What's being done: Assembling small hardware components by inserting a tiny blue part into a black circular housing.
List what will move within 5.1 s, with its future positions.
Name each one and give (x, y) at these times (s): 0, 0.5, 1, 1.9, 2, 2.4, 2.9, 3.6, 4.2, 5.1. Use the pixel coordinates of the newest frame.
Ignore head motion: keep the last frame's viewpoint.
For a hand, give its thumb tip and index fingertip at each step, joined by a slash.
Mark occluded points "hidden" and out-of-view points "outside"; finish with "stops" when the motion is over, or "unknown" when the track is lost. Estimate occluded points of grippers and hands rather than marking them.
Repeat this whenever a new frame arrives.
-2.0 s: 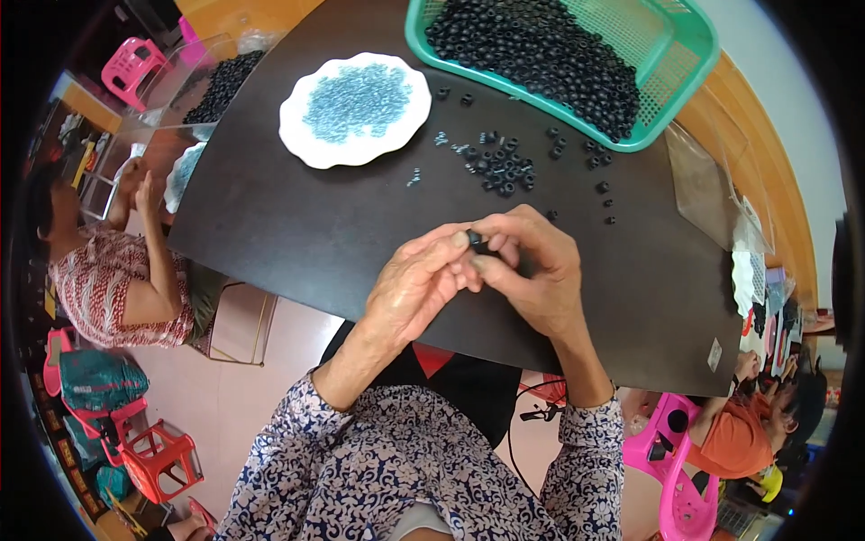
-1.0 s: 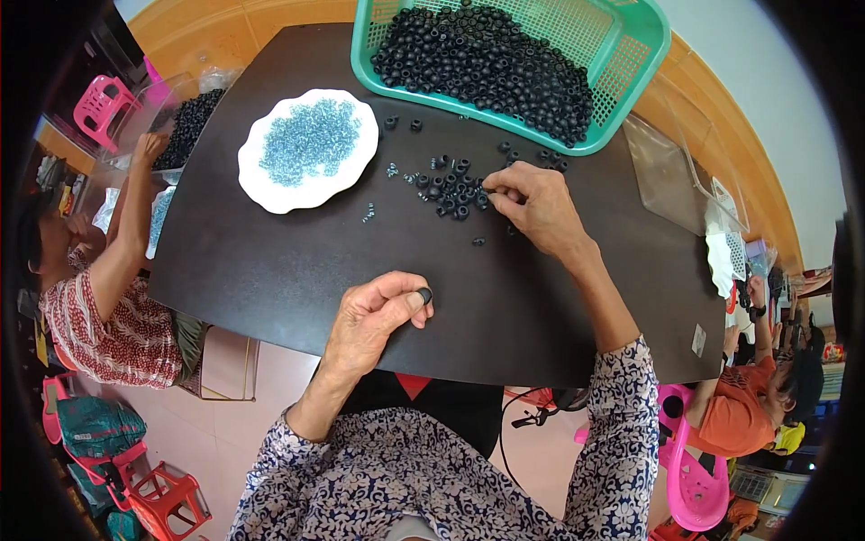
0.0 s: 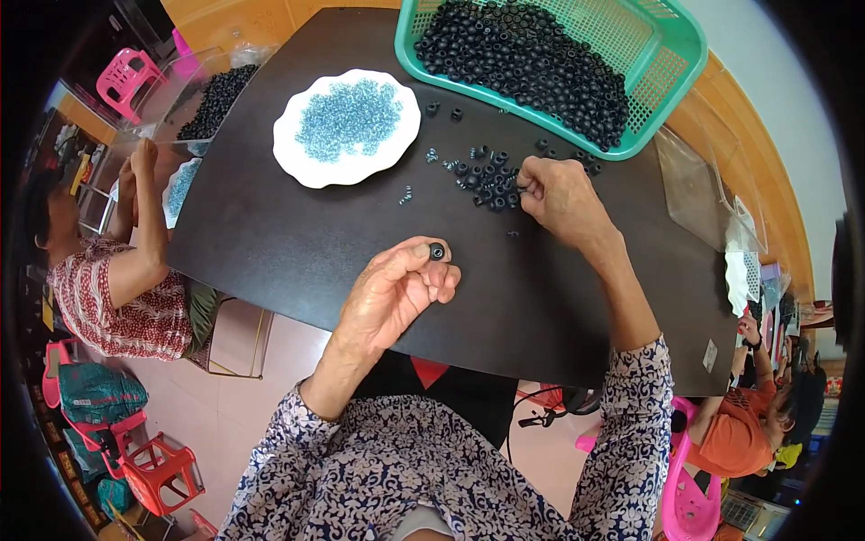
black round housing: (437, 252) (432, 241) (434, 246) (431, 250) (430, 248) (419, 240) (424, 240) (433, 241) (433, 241) (455, 250)
small black plug: (522, 188) (482, 246) (470, 255) (467, 254) (466, 254) (461, 253) (465, 248) (472, 246) (469, 247) (466, 256)
left hand: (419, 243)/(443, 252) (417, 240)/(446, 237) (417, 246)/(444, 237) (410, 246)/(437, 244) (411, 246)/(439, 243) (400, 241)/(431, 234) (407, 238)/(433, 235) (416, 241)/(441, 237) (415, 240)/(441, 235) (445, 254)/(458, 243)
right hand: (532, 191)/(530, 182) (489, 256)/(491, 243) (473, 267)/(465, 247) (473, 265)/(463, 245) (472, 263)/(459, 242) (468, 264)/(458, 239) (468, 261)/(469, 241) (476, 249)/(478, 233) (472, 260)/(475, 240) (464, 272)/(469, 252)

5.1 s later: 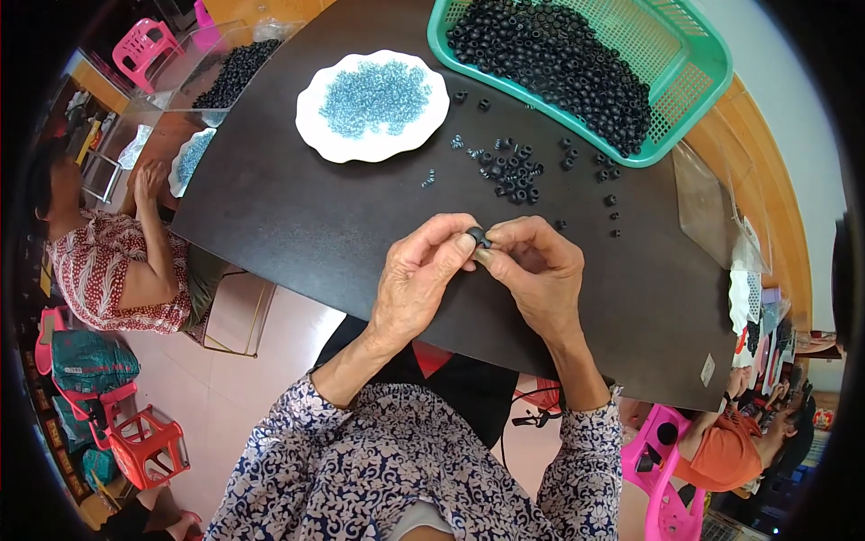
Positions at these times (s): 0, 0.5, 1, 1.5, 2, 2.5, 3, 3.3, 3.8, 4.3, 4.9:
black round housing: (476, 237) (475, 243) (479, 253) (480, 250) (483, 256) (477, 252) (475, 250) (477, 246) (475, 222) (473, 201) (486, 221)
small black plug: (487, 243) (484, 251) (483, 263) hidden hidden hidden hidden hidden hidden (518, 217) (516, 215)
left hand: (466, 239)/(478, 230) (465, 244)/(480, 238) (468, 244)/(495, 256) (469, 242)/(499, 245) (470, 247)/(499, 254) (466, 241)/(493, 249) (465, 239)/(490, 253) (465, 236)/(493, 250) (467, 222)/(487, 229) (470, 207)/(481, 210) (480, 238)/(475, 227)
right hand: (484, 260)/(490, 239) (486, 265)/(488, 247) (483, 273)/(473, 238) (483, 263)/(471, 236) (487, 263)/(477, 241) (478, 263)/(470, 239) (476, 262)/(468, 237) (478, 254)/(471, 234) (485, 238)/(489, 236) (517, 217)/(521, 210) (495, 232)/(495, 219)

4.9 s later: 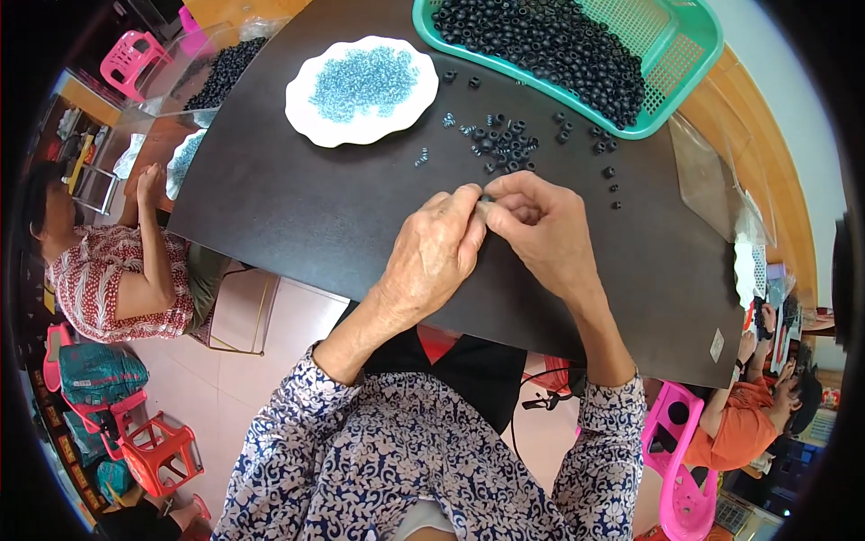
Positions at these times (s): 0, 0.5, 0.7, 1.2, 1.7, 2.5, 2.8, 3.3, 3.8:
black round housing: (484, 197) (502, 203) (496, 219) hidden hidden (474, 210) (481, 225) stops
left hand: (479, 215)/(473, 204) (450, 226)/(444, 202) (446, 225)/(442, 200) (448, 233)/(459, 205) (446, 295)/(457, 256) (461, 212)/(475, 210) (466, 220)/(490, 216) (474, 235)/(492, 223) (476, 242)/(493, 214)
right hand: (495, 208)/(493, 196) (500, 219)/(499, 200) (496, 228)/(494, 210) (501, 246)/(500, 225) (482, 285)/(472, 250) (511, 260)/(499, 241) (502, 242)/(501, 214) (498, 240)/(502, 207) (494, 244)/(490, 220)

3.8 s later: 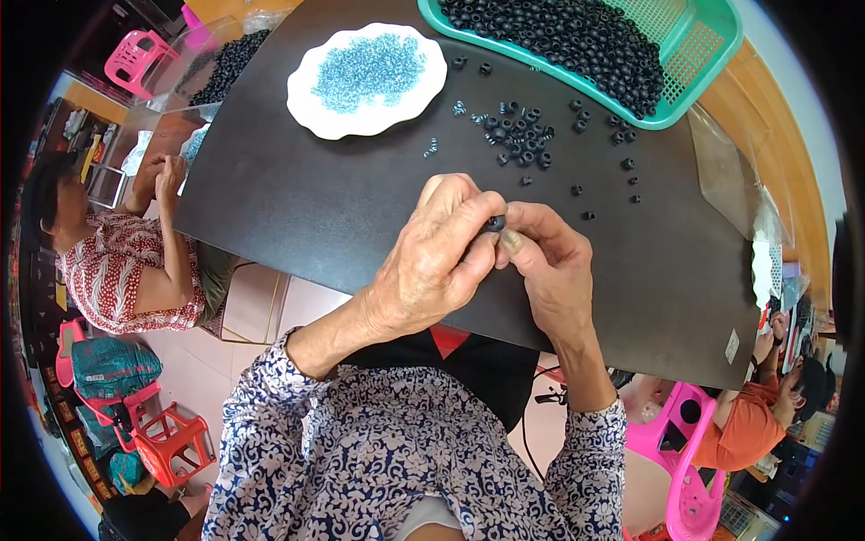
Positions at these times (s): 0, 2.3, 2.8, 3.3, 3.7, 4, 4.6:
black round housing: (495, 222) (481, 221) (480, 232) (481, 230) (483, 223) (481, 231) (476, 217)
left hand: (486, 237)/(503, 208) (479, 238)/(490, 223) (479, 246)/(483, 233) (478, 242)/(466, 238) (476, 234)/(477, 227) (476, 240)/(483, 234) (460, 228)/(473, 225)
right hand: (505, 239)/(500, 214) (504, 228)/(496, 211) (502, 234)/(500, 221) (505, 240)/(504, 226) (506, 225)/(503, 213) (503, 230)/(500, 220) (488, 233)/(478, 203)

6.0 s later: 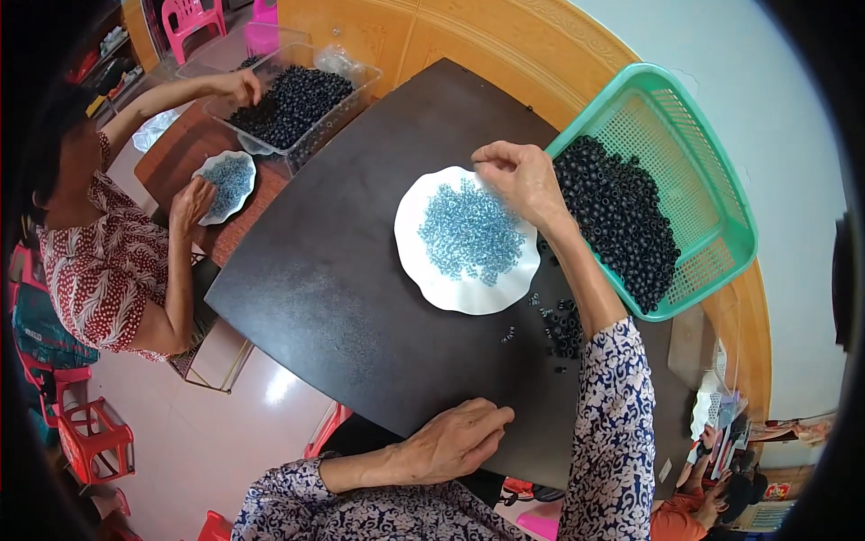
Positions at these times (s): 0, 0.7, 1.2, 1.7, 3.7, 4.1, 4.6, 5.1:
left hand: (498, 437)/(513, 413) (493, 426)/(507, 411) (490, 412)/(500, 404) (487, 410)/(498, 403) (533, 386)/(537, 372) (538, 392)/(544, 367) (540, 391)/(552, 377) (532, 384)/(549, 386)
right hand: (489, 168)/(489, 162) (537, 175)/(535, 174) (554, 303)/(552, 298) (522, 335)/(517, 327) (549, 388)/(557, 375) (555, 389)/(562, 368) (551, 398)/(558, 381) (555, 394)/(555, 381)

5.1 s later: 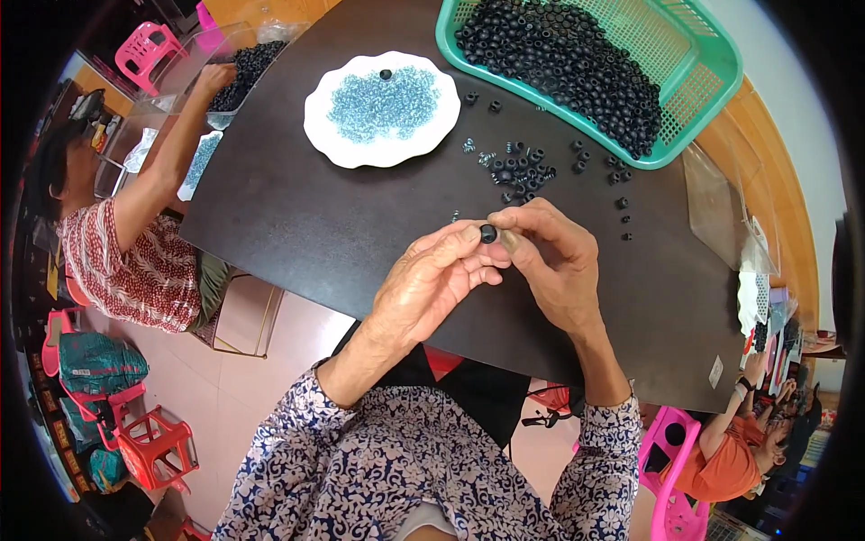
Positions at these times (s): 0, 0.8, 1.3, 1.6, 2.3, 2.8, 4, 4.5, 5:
black round housing: (488, 234) (523, 214) (497, 114) stops
black round housing: hidden hidden hidden hidden (493, 193) (477, 235) (477, 229) (473, 227) (478, 239)
left hand: (465, 227)/(494, 231) (467, 234)/(496, 247) (482, 261)/(499, 267) (480, 266)/(498, 271) (466, 222)/(482, 215) (456, 225)/(492, 226) (456, 223)/(486, 232) (462, 233)/(476, 212) (477, 254)/(482, 229)
right hand: (505, 239)/(496, 220) (527, 226)/(527, 203) (501, 119)/(505, 107) (518, 126)/(521, 118) (505, 206)/(498, 185) (490, 250)/(480, 221) (485, 244)/(489, 212) (493, 252)/(490, 220) (491, 252)/(486, 226)

